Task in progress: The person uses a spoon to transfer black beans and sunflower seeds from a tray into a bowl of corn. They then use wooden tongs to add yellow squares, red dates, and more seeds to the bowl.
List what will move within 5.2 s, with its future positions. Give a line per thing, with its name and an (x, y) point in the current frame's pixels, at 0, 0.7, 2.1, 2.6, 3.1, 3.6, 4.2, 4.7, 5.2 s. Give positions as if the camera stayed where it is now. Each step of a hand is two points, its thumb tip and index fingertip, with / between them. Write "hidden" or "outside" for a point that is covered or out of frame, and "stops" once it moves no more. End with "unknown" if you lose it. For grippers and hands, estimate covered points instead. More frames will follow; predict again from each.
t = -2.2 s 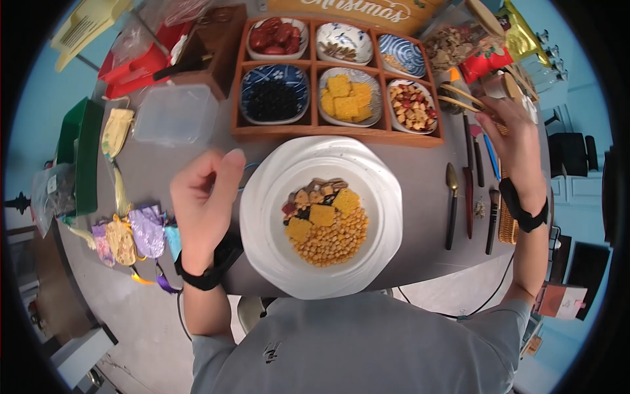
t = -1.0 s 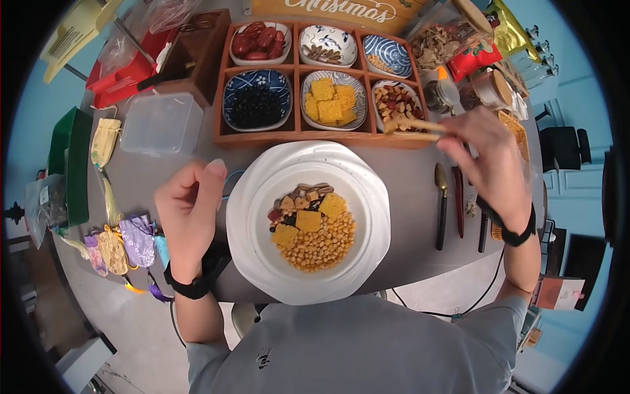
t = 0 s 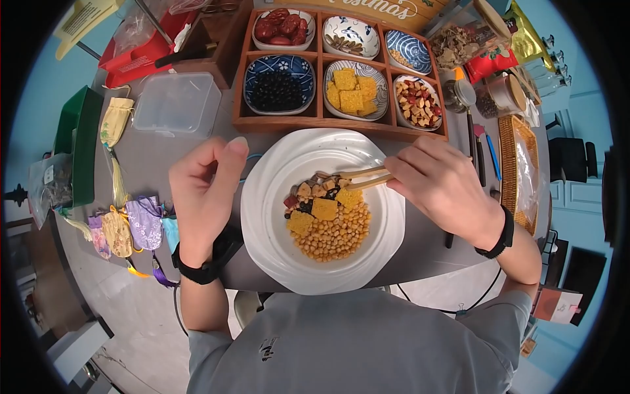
wooden tongs: (369, 177) (374, 178) (378, 153) (353, 170) (427, 171) (447, 153) (420, 42) (368, 17) (354, 30)
small tan dried fruit piece: hidden hidden (343, 156) (316, 181) stops
left hand: (240, 143)/(231, 177) (240, 142)/(230, 176) (236, 140)/(231, 177) (240, 143)/(231, 178) (241, 143)/(234, 178) (239, 141)/(230, 178) (239, 143)/(231, 178) (234, 145)/(229, 181) (217, 145)/(214, 188)
right hand: (400, 185)/(403, 169) (408, 184)/(411, 167) (406, 164)/(411, 143) (381, 182)/(383, 160) (438, 191)/(444, 172) (457, 173)/(464, 151) (438, 58)/(440, 39) (390, 25)/(389, 10) (376, 37)/(375, 21)

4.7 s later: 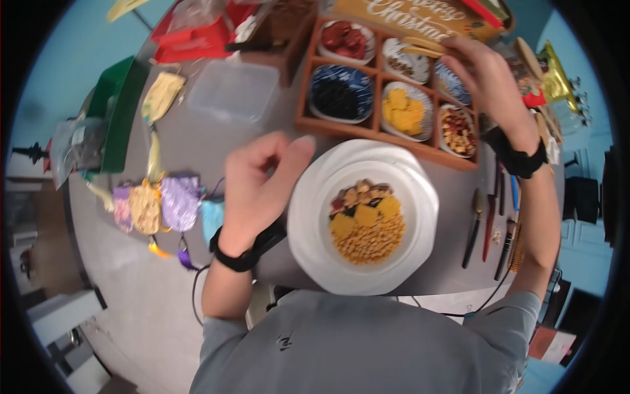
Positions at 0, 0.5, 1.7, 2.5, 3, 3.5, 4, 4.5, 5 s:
wooden tongs: (428, 47) (415, 57) (388, 36) (373, 34) (369, 32) (426, 98) (381, 210) (371, 213) (408, 52)
red date: hidden hidden hidden (359, 48) (360, 45) (385, 98) (348, 217) (334, 220) (335, 221)
left hand: (306, 141)/(294, 174) (295, 138)/(283, 177) (352, 191)/(314, 192) (356, 187)/(320, 188) (353, 186)/(318, 187) (338, 153)/(303, 164) (340, 149)/(304, 160) (336, 147)/(303, 159) (339, 151)/(301, 160)
right hand: (447, 59)/(447, 44) (433, 67)/(434, 52) (409, 44)/(407, 31) (394, 37)/(394, 28) (399, 37)/(391, 27) (453, 112)/(451, 98) (407, 214)/(405, 210) (393, 225)/(393, 219) (433, 66)/(432, 52)

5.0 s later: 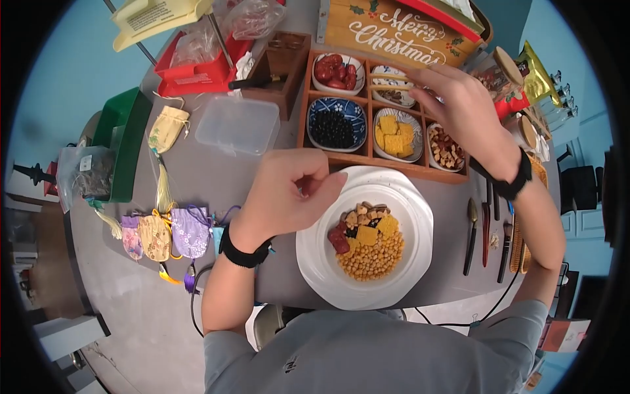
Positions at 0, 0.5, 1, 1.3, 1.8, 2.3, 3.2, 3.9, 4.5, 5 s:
wooden tongs: (394, 82) (345, 50) (338, 55) (342, 54) (400, 121) (386, 229) (400, 120) (340, 65) (340, 67) (350, 64)
red date: (324, 71) (324, 71) (324, 71) (325, 70) (370, 125) (359, 230) stops
right hand: (417, 93)/(415, 79) (365, 52)/(364, 43) (364, 52)/(364, 52) (368, 51)/(368, 52) (422, 134)/(422, 141) (405, 238)/(407, 246) (422, 140)/(423, 138) (352, 71)/(362, 82) (349, 72)/(359, 84) (359, 73)/(366, 82)

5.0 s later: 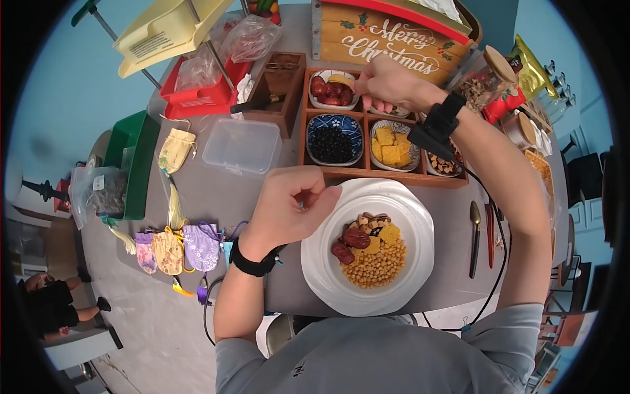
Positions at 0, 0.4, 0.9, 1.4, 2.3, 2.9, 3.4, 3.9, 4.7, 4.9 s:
wooden tongs: (344, 80) (335, 81) (332, 85) (335, 85) (415, 206) (400, 221) (408, 219) (375, 93) (333, 80) (331, 81)
red date: hidden hidden (321, 93) (319, 88) (388, 212) (374, 228) stops
right hand: (352, 88)/(360, 97) (344, 86)/(354, 97) (342, 90)/(356, 100) (345, 92)/(354, 101) (436, 214)/(444, 219) (418, 229)/(428, 225) (424, 228)/(429, 219) (393, 99)/(393, 87) (347, 76)/(353, 69) (347, 74)/(351, 71)

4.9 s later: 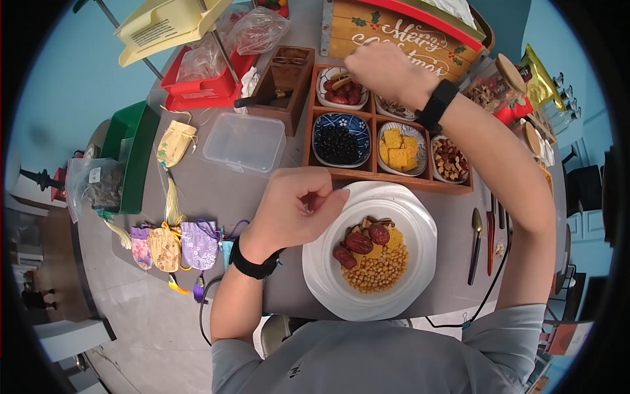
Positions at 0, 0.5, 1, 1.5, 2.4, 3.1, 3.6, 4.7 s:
wooden tongs: (341, 79) (395, 74) (429, 220) (422, 225) (444, 226) (473, 232) (466, 232) (468, 242)
red date: (330, 87) (370, 81) (401, 226) (396, 228) stops
right hand: (357, 72)/(361, 70) (415, 78)/(421, 78) (447, 226)/(448, 220) (438, 232)/(444, 229) (457, 255)/(461, 235) (486, 240)/(465, 227) (476, 227)/(458, 232) (482, 245)/(459, 235)

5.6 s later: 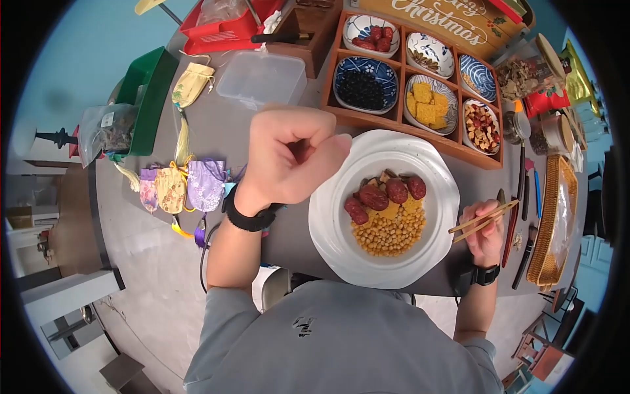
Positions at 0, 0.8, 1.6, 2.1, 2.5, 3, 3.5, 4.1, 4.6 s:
wooden tongs: (484, 219) (491, 212) (466, 192) (471, 191) (487, 196) (468, 208) (464, 202) (481, 203) (455, 229)
left hand: (340, 138)/(293, 157) (337, 192)/(287, 191) (375, 171)/(336, 177) (363, 166)/(321, 170) (364, 166)/(318, 170) (362, 163)/(320, 168) (353, 169)/(303, 173) (359, 196)/(313, 188) (368, 191)/(319, 193)
right hand: (494, 230)/(476, 211) (470, 217)/(476, 194) (432, 202)/(434, 184) (439, 198)/(440, 185) (457, 198)/(462, 180) (434, 210)/(446, 188) (433, 201)/(440, 188) (447, 205)/(455, 187) (427, 221)/(437, 205)

